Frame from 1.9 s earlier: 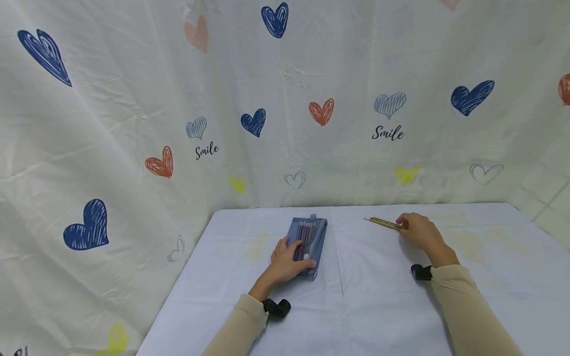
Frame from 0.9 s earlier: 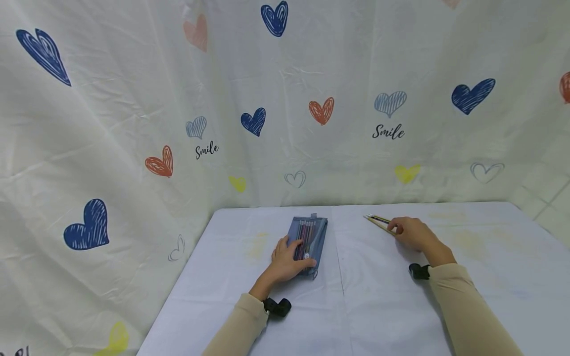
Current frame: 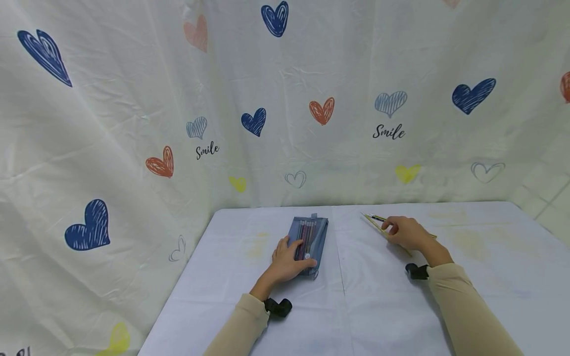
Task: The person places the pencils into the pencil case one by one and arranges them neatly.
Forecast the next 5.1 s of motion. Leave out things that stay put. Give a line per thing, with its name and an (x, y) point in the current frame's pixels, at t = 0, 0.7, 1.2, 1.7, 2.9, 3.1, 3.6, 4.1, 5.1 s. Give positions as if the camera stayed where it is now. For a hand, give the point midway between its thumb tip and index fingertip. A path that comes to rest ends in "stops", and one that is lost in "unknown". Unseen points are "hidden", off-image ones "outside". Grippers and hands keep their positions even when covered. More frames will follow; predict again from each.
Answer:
yellow pencil: (387, 236) (377, 231) (372, 233) (366, 236) (350, 246) (349, 247) (344, 250) (335, 253) (320, 249)
right hand: (395, 236) (385, 232) (379, 233) (373, 234) (357, 244) (355, 245) (350, 249) (341, 251) (328, 242)

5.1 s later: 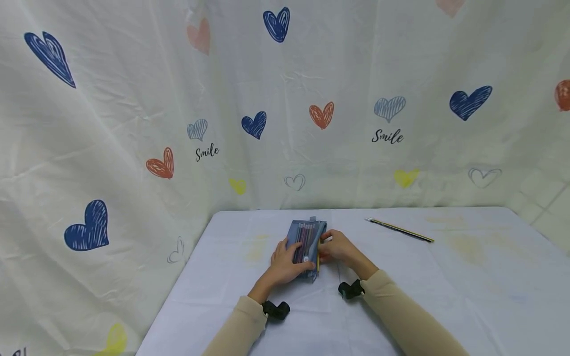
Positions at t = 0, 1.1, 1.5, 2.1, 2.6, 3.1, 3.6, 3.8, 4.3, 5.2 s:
right hand: (327, 245) (332, 246) (352, 236) (383, 226) (402, 224) (410, 228) (411, 230) (412, 233) (408, 237) (404, 242)

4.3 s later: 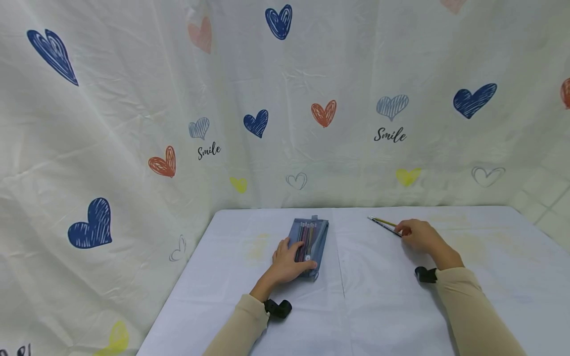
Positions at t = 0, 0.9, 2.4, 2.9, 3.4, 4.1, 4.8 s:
black pencil: (399, 235) (396, 238) (385, 236) (373, 242) (361, 248) (346, 254) (329, 255)
right hand: (410, 237) (406, 241) (389, 236) (377, 238) (365, 245) (350, 250) (334, 249)

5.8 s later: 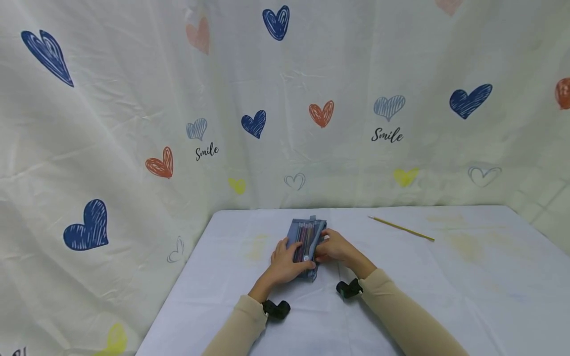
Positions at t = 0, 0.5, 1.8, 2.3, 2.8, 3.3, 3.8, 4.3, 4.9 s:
right hand: (325, 244) (326, 248) (400, 223) (412, 225) (414, 230) (411, 236) (412, 240) (411, 242) (400, 235)

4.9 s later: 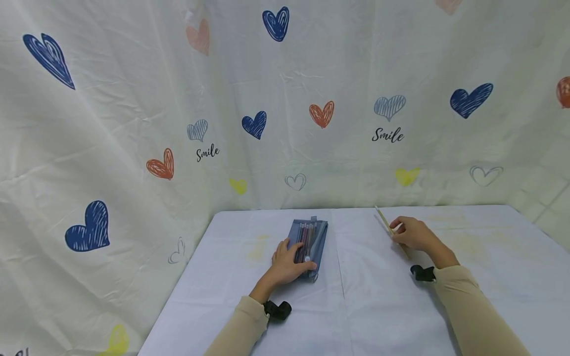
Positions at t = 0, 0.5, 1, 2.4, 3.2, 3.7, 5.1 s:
yellow pencil: (394, 233) (378, 235) (360, 243) (323, 255) hidden hidden hidden
right hand: (401, 235) (385, 235) (367, 242) (330, 250) (326, 248) (328, 250) (361, 228)

